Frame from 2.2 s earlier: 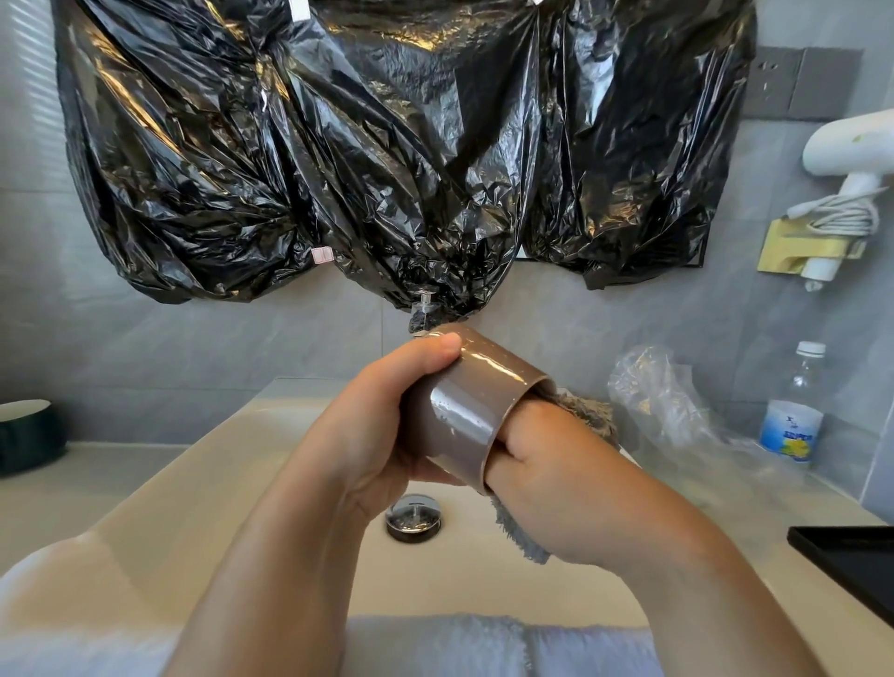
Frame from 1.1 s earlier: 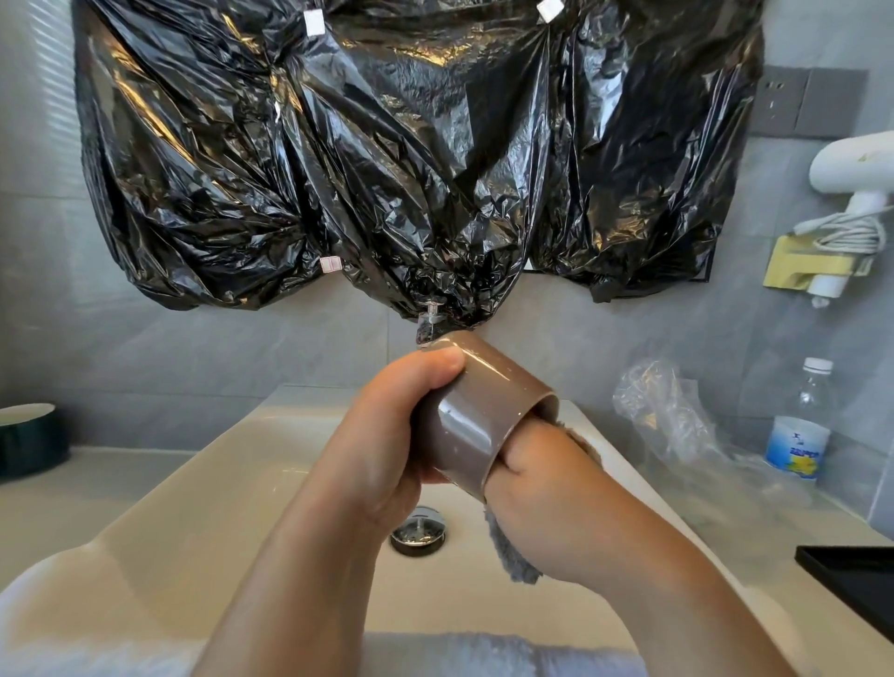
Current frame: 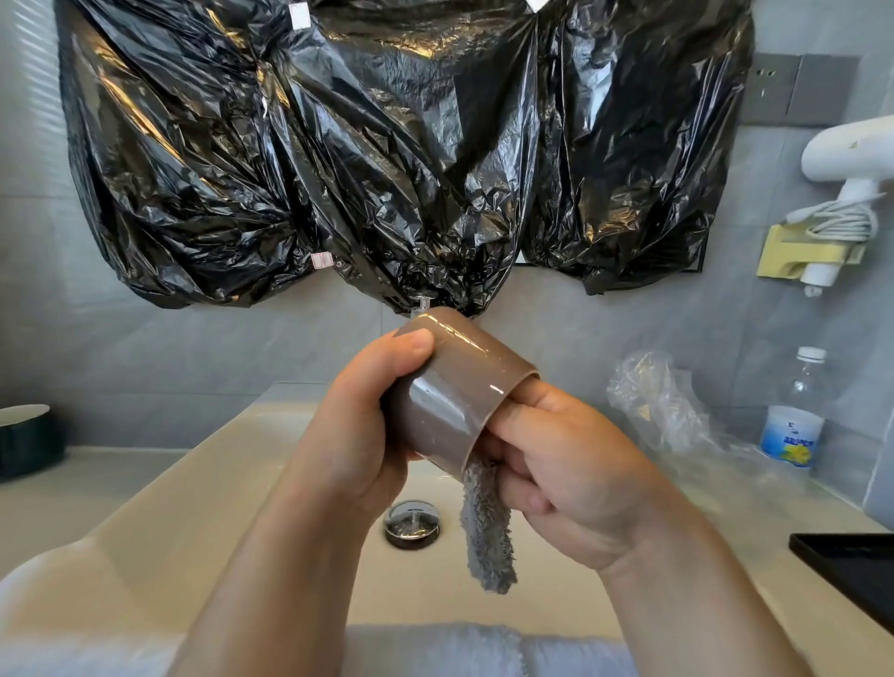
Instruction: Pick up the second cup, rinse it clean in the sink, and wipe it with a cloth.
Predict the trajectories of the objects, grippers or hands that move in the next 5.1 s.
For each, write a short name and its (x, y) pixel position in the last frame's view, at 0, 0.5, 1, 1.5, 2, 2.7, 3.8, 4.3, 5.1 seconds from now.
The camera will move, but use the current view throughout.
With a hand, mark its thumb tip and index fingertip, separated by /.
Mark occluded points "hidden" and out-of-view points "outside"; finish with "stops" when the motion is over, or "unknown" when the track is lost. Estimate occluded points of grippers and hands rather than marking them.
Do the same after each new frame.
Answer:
brown ceramic mug: (455, 389) (422, 376) (461, 403) (442, 361) (484, 371) (448, 381) (493, 398) (459, 393) (458, 390)
gray cleaning cloth: (487, 516) (473, 452) (515, 506) (495, 391) (594, 376) (521, 383) (552, 378) (481, 420) (496, 425)
left hand: (433, 352)/(467, 359) (401, 334)/(439, 333) (440, 352)/(466, 372) (426, 317)/(440, 331) (443, 378)/(461, 409) (367, 342)/(394, 327) (420, 330)/(454, 316) (412, 332)/(437, 329) (392, 331)/(424, 331)
right hand: (448, 405)/(411, 385) (458, 418)/(423, 434) (483, 427)/(452, 416) (477, 379)/(487, 365) (545, 366)/(542, 309) (504, 367)/(517, 306) (548, 335)/(524, 323) (470, 387)/(473, 310) (493, 376)/(486, 316)

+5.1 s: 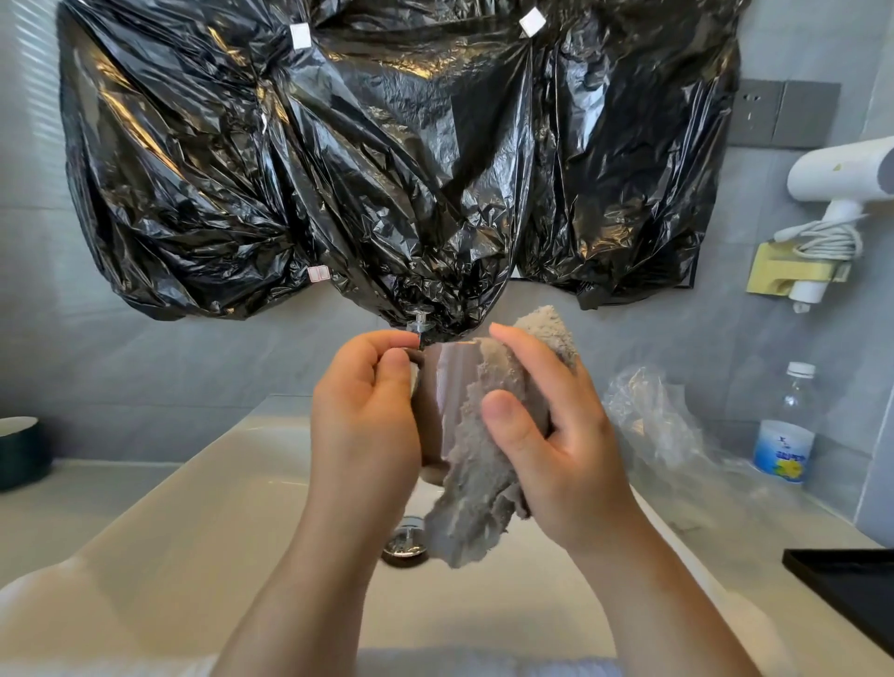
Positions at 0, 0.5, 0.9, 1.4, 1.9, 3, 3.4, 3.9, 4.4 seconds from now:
brown ceramic mug: (454, 408) (460, 402) (480, 401) (473, 402) (458, 386) (434, 385) (430, 384) (447, 411) (458, 416)
gray cleaning cloth: (492, 444) (503, 439) (531, 426) (520, 415) (491, 431) (469, 436) (480, 440) (538, 411) (530, 421)
left hand: (389, 348)/(420, 348) (383, 333)/(390, 415) (463, 357)/(502, 377) (479, 370)/(478, 365) (463, 358)/(473, 373) (425, 348)/(479, 375) (468, 372)/(473, 374) (459, 383)/(471, 362) (460, 386)/(462, 366)
right hand: (489, 395)/(482, 334) (509, 374)/(507, 336) (544, 353)/(534, 322) (532, 359)/(526, 325) (514, 368)/(510, 321) (472, 393)/(470, 343) (493, 381)/(475, 329) (564, 343)/(554, 300) (529, 373)/(524, 358)

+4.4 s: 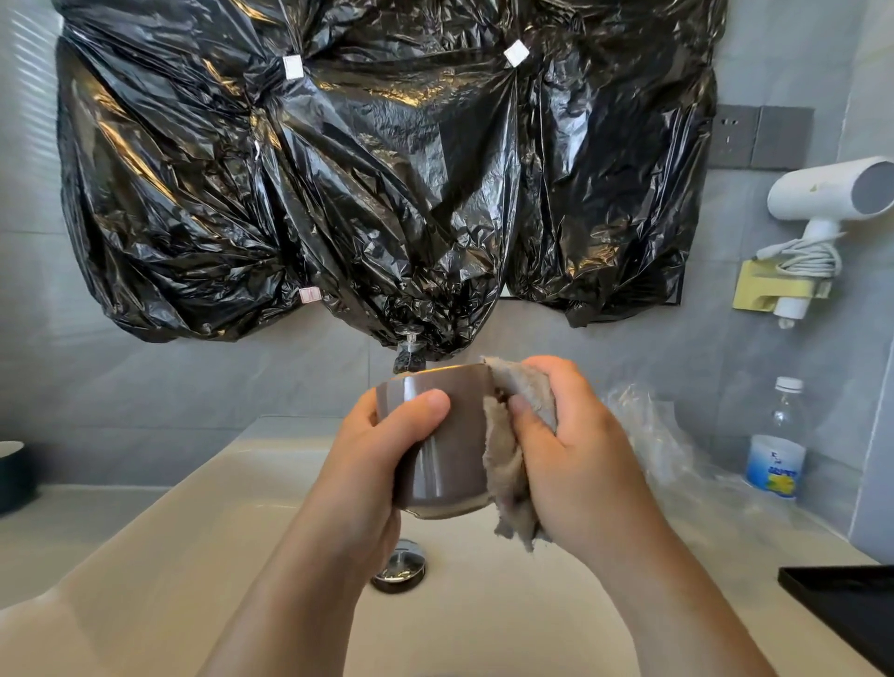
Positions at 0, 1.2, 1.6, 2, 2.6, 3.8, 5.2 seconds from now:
brown ceramic mug: (443, 440) (435, 442) (441, 438) (440, 441) (435, 424) (458, 418) (407, 389)
gray cleaning cloth: (514, 444) (511, 466) (524, 481) (508, 478) (494, 457) (501, 460) (452, 466)
left hand: (443, 410)/(448, 389) (432, 406)/(460, 392) (436, 420)/(430, 373) (431, 414)/(447, 388) (440, 392)/(459, 390) (455, 415)/(482, 399) (406, 397)/(447, 380)
right hand: (513, 395)/(507, 381) (497, 422)/(481, 381) (503, 398)/(518, 345) (502, 386)/(489, 396) (519, 385)/(513, 355) (550, 371)/(521, 361) (458, 401)/(467, 341)

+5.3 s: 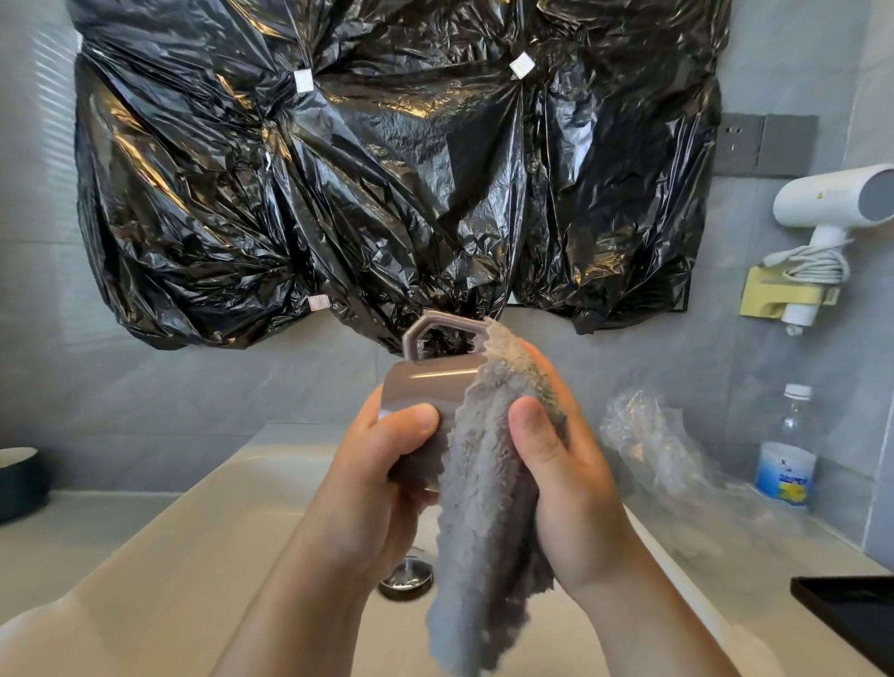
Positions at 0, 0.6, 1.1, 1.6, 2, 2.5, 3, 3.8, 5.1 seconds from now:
brown ceramic mug: (436, 405) (437, 423) (445, 430) (470, 413) (435, 401) (464, 426) (479, 427) (471, 444) (483, 488)
gray cleaning cloth: (489, 489) (493, 489) (511, 494) (525, 483) (474, 484) (515, 478) (543, 483) (544, 501) (549, 505)
left hand: (436, 424)/(472, 404) (433, 421)/(461, 387) (418, 413)/(467, 408) (473, 432)/(481, 388) (443, 403)/(471, 389) (461, 437)/(485, 403) (506, 442)/(470, 400) (479, 433)/(485, 421) (434, 435)/(485, 453)
right hand: (498, 396)/(489, 346) (504, 393)/(494, 363) (515, 391)/(518, 383) (550, 369)/(501, 370) (497, 405)/(480, 370) (546, 378)/(522, 388) (554, 389)/(567, 423) (554, 384)/(571, 448) (562, 400)/(560, 467)

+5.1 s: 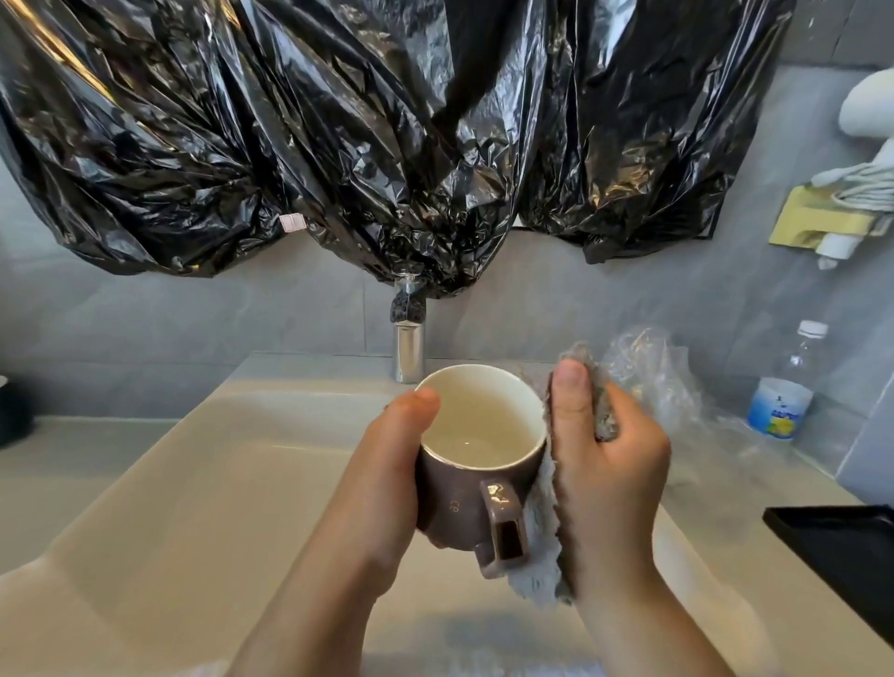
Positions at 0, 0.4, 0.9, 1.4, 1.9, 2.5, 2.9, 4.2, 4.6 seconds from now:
brown ceramic mug: (479, 461) (456, 429) (400, 246) (407, 68) (379, 84) (100, 359) (137, 359) outside outside
gray cleaning cloth: (553, 489) (519, 428) (486, 192) (494, 21) (478, 59) (283, 357) (313, 371) (321, 367) (321, 367)
left hand: (425, 407)/(482, 417) (407, 366)/(464, 400) (373, 198)/(432, 239) (391, 61)/(493, 60) (356, 29)/(456, 91) (40, 306)/(80, 345) (108, 330)/(129, 335) outside outside
right hand: (577, 372)/(567, 444) (513, 310)/(491, 379) (473, 36)/(433, 99) outside outside (298, 331)/(306, 325) (318, 356)/(327, 353) outside outside

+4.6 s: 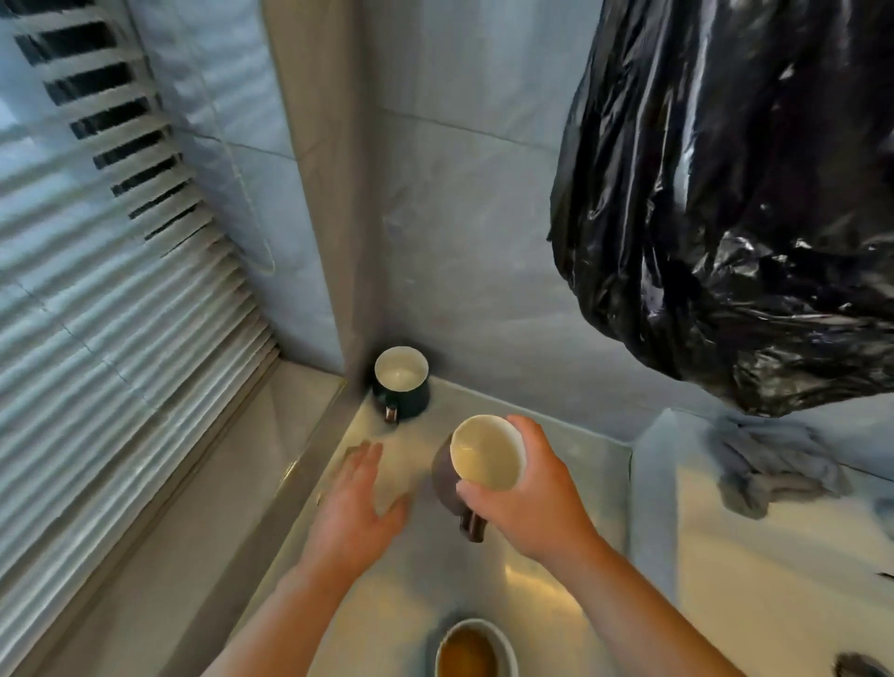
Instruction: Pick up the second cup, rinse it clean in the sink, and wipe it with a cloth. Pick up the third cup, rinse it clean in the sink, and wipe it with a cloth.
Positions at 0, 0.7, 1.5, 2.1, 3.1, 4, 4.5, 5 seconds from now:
brown ceramic mug: (479, 468) (463, 407) (459, 395) stops
dark green mug with tea: (472, 652) (472, 652) (472, 652) (472, 652) (479, 667) outside outside outside
left hand: (408, 488)/(376, 438) (407, 512)/(381, 475) (407, 507)/(383, 462) (396, 526)/(396, 510) (449, 658)/(448, 624) outside outside outside
right hand: (457, 486)/(492, 419) (436, 408)/(477, 377) (435, 398)/(469, 370) (499, 518)/(495, 501) (522, 656)/(504, 641) outside outside outside

